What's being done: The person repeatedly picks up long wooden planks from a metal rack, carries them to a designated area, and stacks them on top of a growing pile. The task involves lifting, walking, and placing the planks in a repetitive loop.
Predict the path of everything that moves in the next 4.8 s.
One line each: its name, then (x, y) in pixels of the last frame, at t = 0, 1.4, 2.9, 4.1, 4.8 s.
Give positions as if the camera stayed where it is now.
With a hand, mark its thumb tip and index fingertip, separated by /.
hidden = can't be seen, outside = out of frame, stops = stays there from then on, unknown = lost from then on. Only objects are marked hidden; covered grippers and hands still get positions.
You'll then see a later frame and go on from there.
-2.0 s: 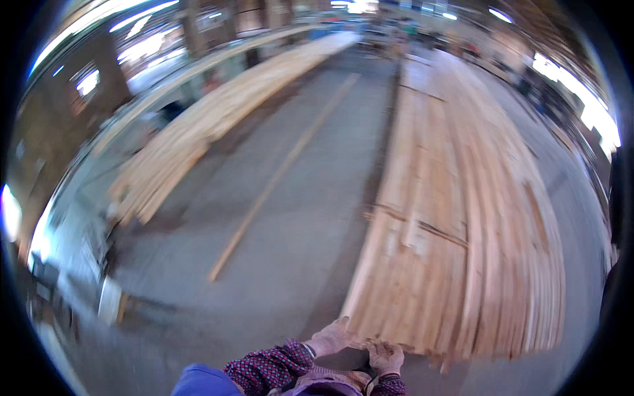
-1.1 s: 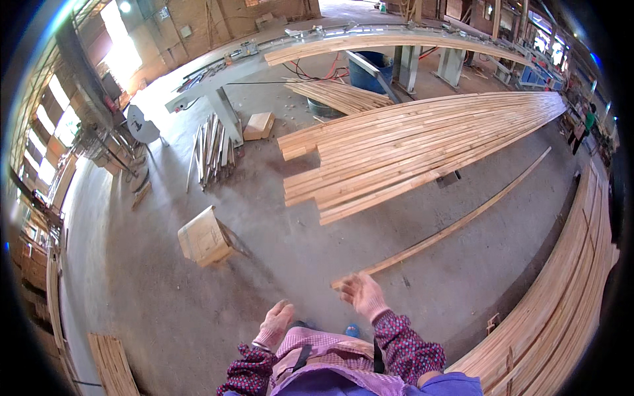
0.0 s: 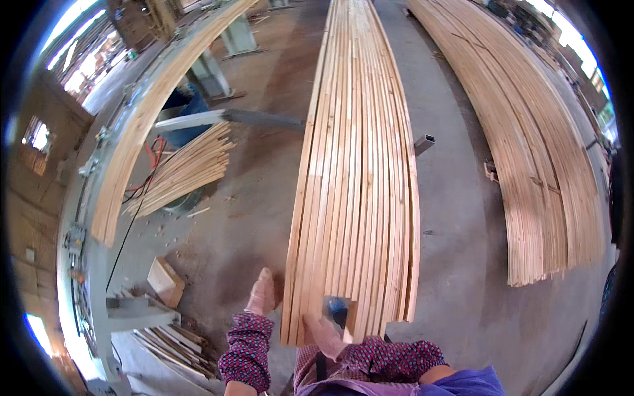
bundle of long wooden planks: (318, 173) (312, 143) (416, 161) (567, 200) (582, 207)
left hand: (266, 271)/(285, 271) (259, 233)/(310, 240) (444, 236)/(447, 225) (577, 246)/(571, 247) (586, 234)/(584, 234)
right hand: (306, 317)/(309, 320) (278, 327)/(285, 315) (425, 321)/(393, 331) (572, 286)/(562, 293) (587, 266)/(581, 270)

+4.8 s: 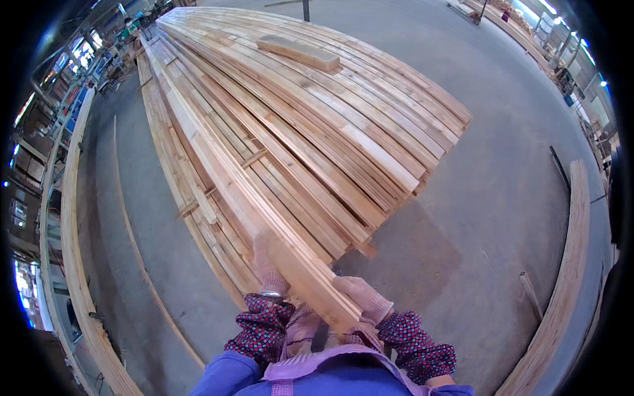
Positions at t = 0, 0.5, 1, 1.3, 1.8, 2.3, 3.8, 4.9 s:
bundle of long wooden planks: (233, 188) (278, 166) (281, 170) (288, 163) (285, 153) (289, 156) (271, 144) (271, 144)
short wooden block: (298, 52) (298, 52) (298, 52) (298, 52) (298, 52) (298, 52) (168, 117) (195, 132)
left hand: (259, 238)/(273, 228) (307, 203)/(316, 201) (305, 214)/(321, 212) (321, 205)/(335, 201) (332, 222)/(337, 221) (351, 224)/(345, 216) (377, 207)/(351, 219) (369, 204)/(347, 214)
right hand: (335, 281)/(330, 291) (365, 247)/(365, 247) (357, 258)/(362, 245) (380, 241)/(370, 243) (374, 260)/(379, 245) (356, 236)/(361, 235) (200, 101)/(185, 87) (220, 114)/(209, 108)

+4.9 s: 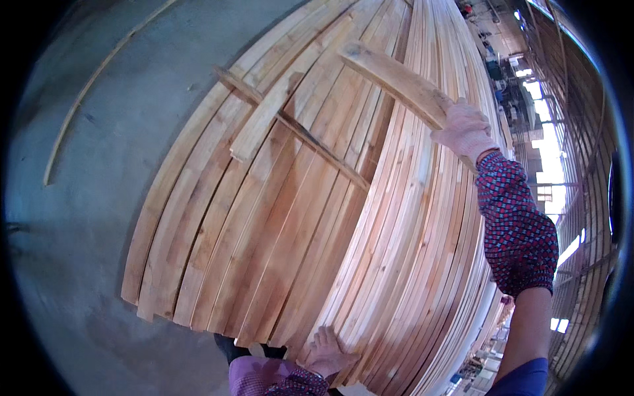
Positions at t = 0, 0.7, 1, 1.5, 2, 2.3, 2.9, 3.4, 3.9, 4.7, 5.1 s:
short wooden block: (411, 92) (432, 223) (393, 207) (391, 265) (419, 316) (471, 323) (459, 351) stops
left hand: (356, 356)/(327, 328) (359, 354)/(329, 325) (356, 348)/(329, 324) (356, 345)/(327, 324) (348, 350)/(324, 333) (319, 372)/(310, 356) (109, 356)/(107, 346) (90, 358)/(92, 360) unknown
right hand: (443, 140)/(446, 114) (458, 239)/(451, 206) (439, 254)/(432, 209) (436, 300)/(433, 262) (451, 347)/(454, 310) (461, 370)/(484, 341) (287, 374)/(315, 357) (38, 269)/(48, 246) unknown

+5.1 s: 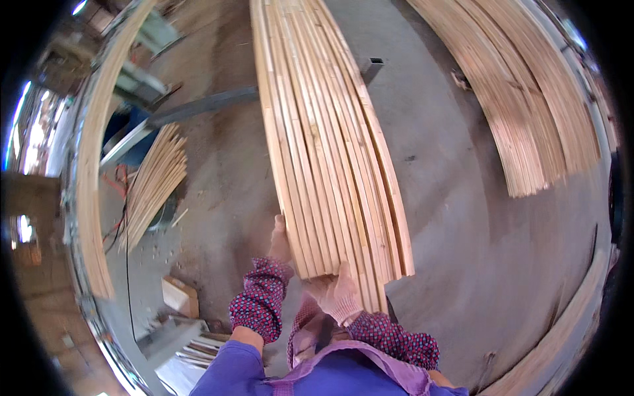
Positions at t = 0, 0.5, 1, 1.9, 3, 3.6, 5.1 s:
bundle of long wooden planks: (294, 148) (271, 144) (272, 120) (257, 81) (264, 83) (266, 88) (370, 54)
left hand: (278, 215)/(300, 210) (245, 197)/(296, 201) (249, 199)/(289, 199) unknown
right hand: (344, 262)/(321, 261) (307, 278)/(295, 273) (283, 245)/(307, 230) (265, 266)/(302, 234) (264, 266)/(303, 233) (266, 269)/(302, 235) (477, 297)/(470, 251)

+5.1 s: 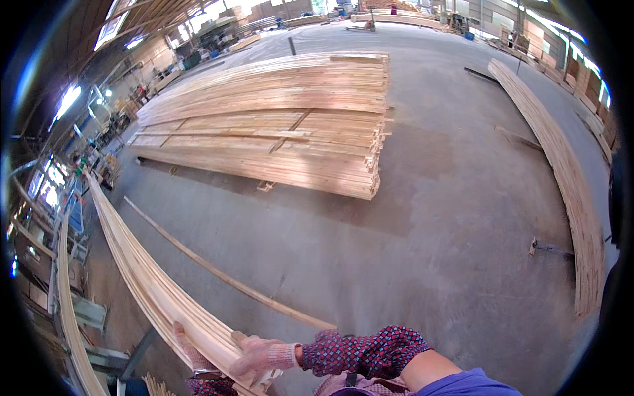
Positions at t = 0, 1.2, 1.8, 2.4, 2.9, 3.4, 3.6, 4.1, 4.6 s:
bundle of long wooden planks: (149, 287) (286, 115) (321, 75) (327, 77) (330, 79) (330, 80) (328, 74) (324, 79) hidden
left hand: (174, 325)/(193, 313) (314, 120)/(317, 129) (341, 80)/(344, 84) (348, 85)/(350, 87) (356, 93)/(359, 99) (363, 94)/(364, 106) (367, 83)/(367, 94) (385, 115)/(383, 116) (377, 148)/(384, 151)
right hand: (236, 370)/(238, 343) (363, 122)/(353, 124) (377, 79)/(370, 84) (379, 84)/(373, 87) (381, 76)/(377, 77) (380, 88)/(378, 91) (384, 103)/(383, 106) (363, 94)/(362, 100) (344, 142)/(349, 154)

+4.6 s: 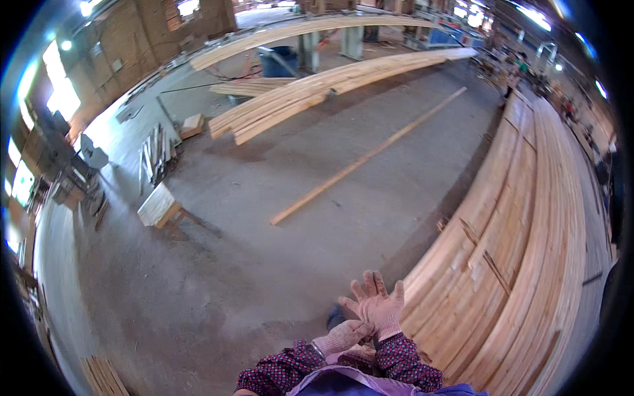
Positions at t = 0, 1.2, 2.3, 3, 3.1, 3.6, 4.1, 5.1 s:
bundle of long wooden planks: (312, 87) (312, 87) (282, 81) (278, 66) (281, 67) (279, 67) (276, 64) (387, 130)
left hand: (372, 322)/(368, 334) (211, 126)/(215, 129) (241, 109)/(247, 122) (243, 92)/(251, 102) (244, 92)/(251, 102) (243, 91)/(251, 101) (251, 74)/(255, 84) (347, 152)/(354, 168)
right hand: (400, 278)/(376, 273) (221, 152)/(220, 157) (213, 124)/(215, 134) (219, 106)/(215, 115) (221, 109)/(217, 117) (221, 111)/(218, 117) (226, 101)/(219, 103) (312, 206)/(299, 202)

